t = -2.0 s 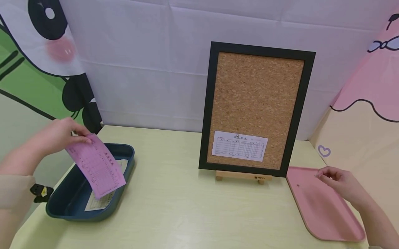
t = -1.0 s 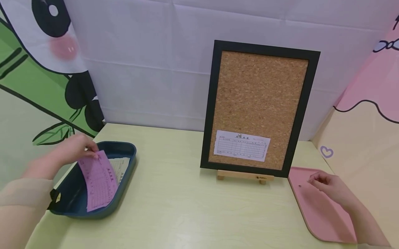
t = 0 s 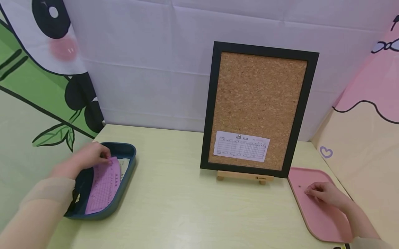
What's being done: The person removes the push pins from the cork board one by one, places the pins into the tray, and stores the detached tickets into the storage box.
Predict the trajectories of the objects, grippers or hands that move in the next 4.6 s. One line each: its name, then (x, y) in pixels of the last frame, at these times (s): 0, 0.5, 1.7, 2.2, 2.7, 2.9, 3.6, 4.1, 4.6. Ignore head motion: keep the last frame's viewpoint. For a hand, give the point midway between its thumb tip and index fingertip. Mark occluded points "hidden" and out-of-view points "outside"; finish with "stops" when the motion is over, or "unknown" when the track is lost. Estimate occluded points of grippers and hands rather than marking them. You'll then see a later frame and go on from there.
left hand: (106, 162) (112, 160) (116, 146) (120, 142) (128, 137) (132, 135) (157, 135) (175, 141) (190, 145)
right hand: (299, 192) (300, 191) (310, 179) (308, 171) (309, 162) (308, 160) (297, 149) (282, 146) (263, 149)

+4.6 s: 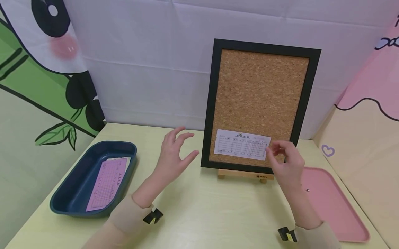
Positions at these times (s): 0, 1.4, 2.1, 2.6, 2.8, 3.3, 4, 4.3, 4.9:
left hand: (190, 144) (213, 137) (216, 135) (217, 138) stops
right hand: (263, 147) (235, 138) stops

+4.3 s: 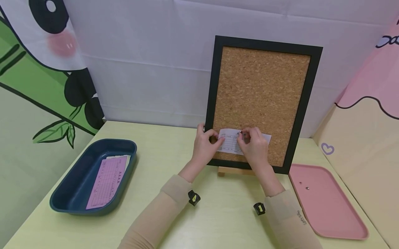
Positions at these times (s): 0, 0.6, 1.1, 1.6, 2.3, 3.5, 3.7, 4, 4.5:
white paper ticket: (239, 142) (239, 143) (240, 143) (241, 143) (234, 142) (226, 144) (220, 143) (212, 143) (191, 143)
small metal push pin: (241, 132) (241, 132) (242, 133) (247, 133) (259, 135) (290, 140) (295, 141) (302, 142) (309, 143)
left hand: (216, 139) (216, 139) (216, 138) (215, 139) (209, 139) (198, 138) (194, 138) (186, 135) (165, 130)
right hand: (236, 133) (236, 133) (236, 134) (241, 135) (254, 136) (286, 141) (292, 143) (299, 144) (304, 144)

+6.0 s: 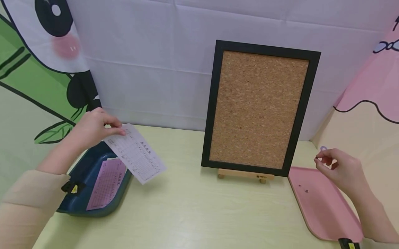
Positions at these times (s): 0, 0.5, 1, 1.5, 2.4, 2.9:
white paper ticket: (135, 154) (121, 160) (113, 165) (107, 171) (108, 180) (109, 181)
small metal push pin: (315, 158) (316, 163) (316, 169) (314, 175) (307, 190) (308, 192)
left hand: (119, 132) (108, 136) (105, 142) (100, 149) (107, 159) (110, 161)
right hand: (311, 161) (311, 166) (310, 172) (308, 176) (302, 190) (302, 192)

